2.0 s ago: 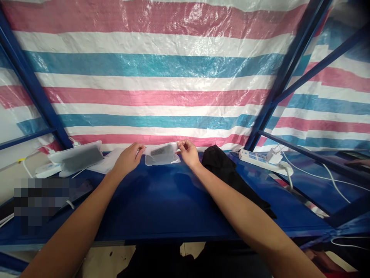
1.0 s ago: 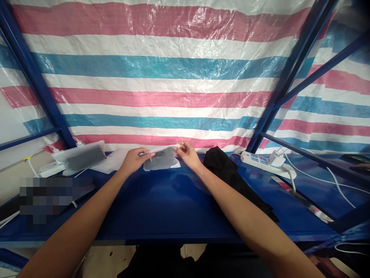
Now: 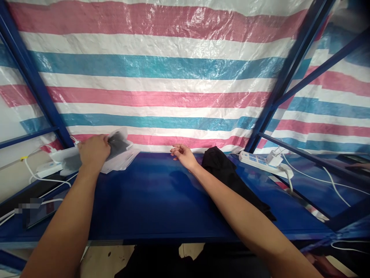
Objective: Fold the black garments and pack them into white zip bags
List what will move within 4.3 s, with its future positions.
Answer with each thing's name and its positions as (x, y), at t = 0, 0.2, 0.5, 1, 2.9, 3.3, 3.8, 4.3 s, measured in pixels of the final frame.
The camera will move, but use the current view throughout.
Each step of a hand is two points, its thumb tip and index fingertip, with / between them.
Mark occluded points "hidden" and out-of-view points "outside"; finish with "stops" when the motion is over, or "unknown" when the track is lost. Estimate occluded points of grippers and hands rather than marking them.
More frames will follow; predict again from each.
white zip bag with black garment inside: (117, 144) (103, 151) (103, 155) (91, 159) stops
black garment with orange logo: (232, 177) (232, 177) (232, 177) (219, 186) (151, 187) (159, 180) (162, 184) (160, 188)
left hand: (106, 139)/(106, 141) (96, 150)/(94, 149) (102, 147)/(94, 141) (154, 159)/(157, 153) (138, 145)/(152, 144) (140, 145)/(153, 146) (149, 154)/(149, 151) (168, 173)/(167, 162)
right hand: (171, 150)/(173, 147) (169, 151)/(172, 149) (170, 152)/(172, 150) (196, 151)/(205, 149) (176, 150)/(170, 151) (179, 149)/(179, 149) (180, 149)/(184, 150) (167, 166)/(166, 158)

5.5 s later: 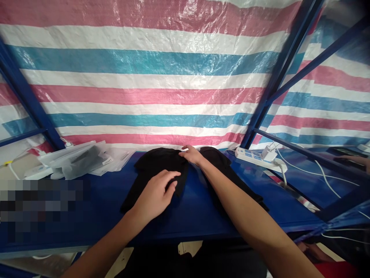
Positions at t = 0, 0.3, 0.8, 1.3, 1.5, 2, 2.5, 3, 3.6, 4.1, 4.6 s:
black garment with orange logo: (155, 171) (153, 187) (146, 188) (149, 190) (152, 194) (154, 195) (150, 193) (149, 178) (155, 177) (161, 168) (156, 161)
left hand: (176, 183)/(182, 177) (147, 184)/(149, 176) (133, 189)/(127, 175) (135, 199)/(136, 199) (149, 187)/(147, 191) (164, 253)/(169, 202) (139, 223)/(150, 210) (155, 161)/(154, 152) (159, 185)/(161, 167) (166, 178)/(169, 157) (157, 170)/(160, 159)
right hand: (178, 154)/(182, 149) (157, 146)/(161, 137) (145, 162)/(146, 155) (159, 162)/(156, 156) (142, 159)/(145, 152) (140, 162)/(145, 157) (150, 156)/(146, 167) (160, 166)/(157, 167) (156, 173)/(155, 157) (165, 186)/(161, 155) (161, 174)/(157, 171)

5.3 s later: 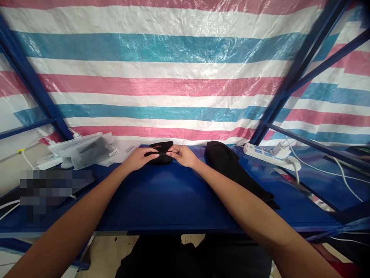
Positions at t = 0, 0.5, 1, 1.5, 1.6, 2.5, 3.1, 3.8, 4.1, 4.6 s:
black garment with orange logo: (161, 153) (161, 153) (160, 152) (159, 151) (159, 151) (162, 170) (161, 171) (163, 168) stops
left hand: (158, 155)/(159, 153) (159, 154)/(160, 153) (161, 161)/(163, 152) (158, 152)/(156, 141) (158, 149)/(155, 139) (156, 163)/(163, 162) (158, 164)/(161, 157) (156, 165)/(162, 163) (155, 170)/(162, 166) (158, 178)/(159, 169)
right hand: (167, 154)/(169, 156) (168, 160)/(166, 152) (171, 158)/(165, 152) (166, 156)/(167, 142) (168, 151)/(169, 142) (171, 164)/(169, 162) (168, 166)/(167, 160) (166, 165)/(166, 160) (165, 171)/(164, 163) (166, 178)/(161, 165)

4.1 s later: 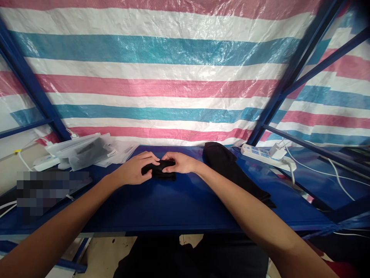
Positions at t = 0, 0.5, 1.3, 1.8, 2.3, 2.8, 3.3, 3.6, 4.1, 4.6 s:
black garment with orange logo: (160, 169) (158, 168) (159, 159) (164, 152) (165, 153) (157, 147) (163, 151) (161, 154) (159, 155) (160, 157)
white zip bag: (121, 152) (121, 152) (121, 152) (121, 152) (124, 147) (131, 144) (149, 136) (158, 136) (146, 153) (147, 156)
left hand: (154, 171)/(161, 167) (157, 179)/(157, 169) (156, 166)/(154, 155) (137, 153)/(133, 149) (117, 146)/(120, 145) (142, 151)/(140, 139) (154, 157)/(159, 140) (158, 160)/(162, 141) (151, 161)/(157, 144) (156, 161)/(160, 150)
right hand: (164, 172)/(162, 164) (165, 179)/(159, 166) (158, 168)/(157, 154) (164, 159)/(165, 148) (165, 162)/(166, 149) (161, 158)/(161, 143) (159, 157)/(160, 146) (157, 161)/(159, 146) (154, 160)/(161, 151) (152, 165)/(158, 156)

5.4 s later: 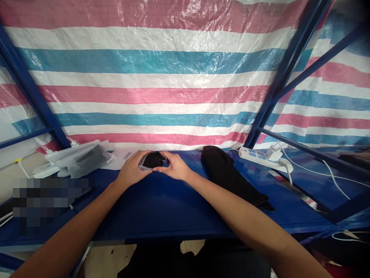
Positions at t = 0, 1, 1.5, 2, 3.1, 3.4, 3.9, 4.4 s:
white zip bag: (149, 162) (150, 168) (152, 168) (152, 167) (152, 160) (153, 160) (155, 162) (156, 158)
left hand: (153, 167)/(151, 152) (150, 166)/(156, 158) (149, 168)/(156, 163) (150, 167)/(156, 161) (149, 158)/(154, 155) (153, 161)/(154, 159) (156, 162)/(155, 165) (147, 163)/(147, 160)
right hand: (153, 171)/(154, 157) (157, 168)/(156, 164) (163, 169)/(157, 159) (162, 164)/(158, 163) (159, 159)/(158, 157) (158, 161)/(156, 160) (160, 162)/(158, 161) (169, 154)/(166, 151)

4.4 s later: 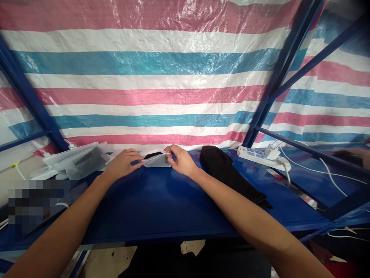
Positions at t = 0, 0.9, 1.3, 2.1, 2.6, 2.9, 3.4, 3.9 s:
black garment with orange logo: (154, 158) (156, 162) (153, 161) (151, 166) (151, 166) (151, 162) (150, 163) (160, 160)
white zip bag: (155, 159) (157, 160) (154, 159) (154, 165) (153, 166) (151, 161) (150, 162) (159, 159)
left hand: (146, 165)/(146, 161) (150, 162)/(151, 157) (147, 155)/(147, 155) (155, 162)/(158, 156) (153, 161)/(154, 161) (141, 155)/(141, 155) (139, 155)/(138, 156) (133, 161)/(133, 159)
right hand: (168, 155)/(165, 152) (166, 158)/(168, 154) (165, 155)/(168, 150) (158, 162)/(155, 162) (161, 162)/(155, 164) (168, 151)/(166, 155) (168, 151)/(167, 155) (177, 146)/(178, 150)

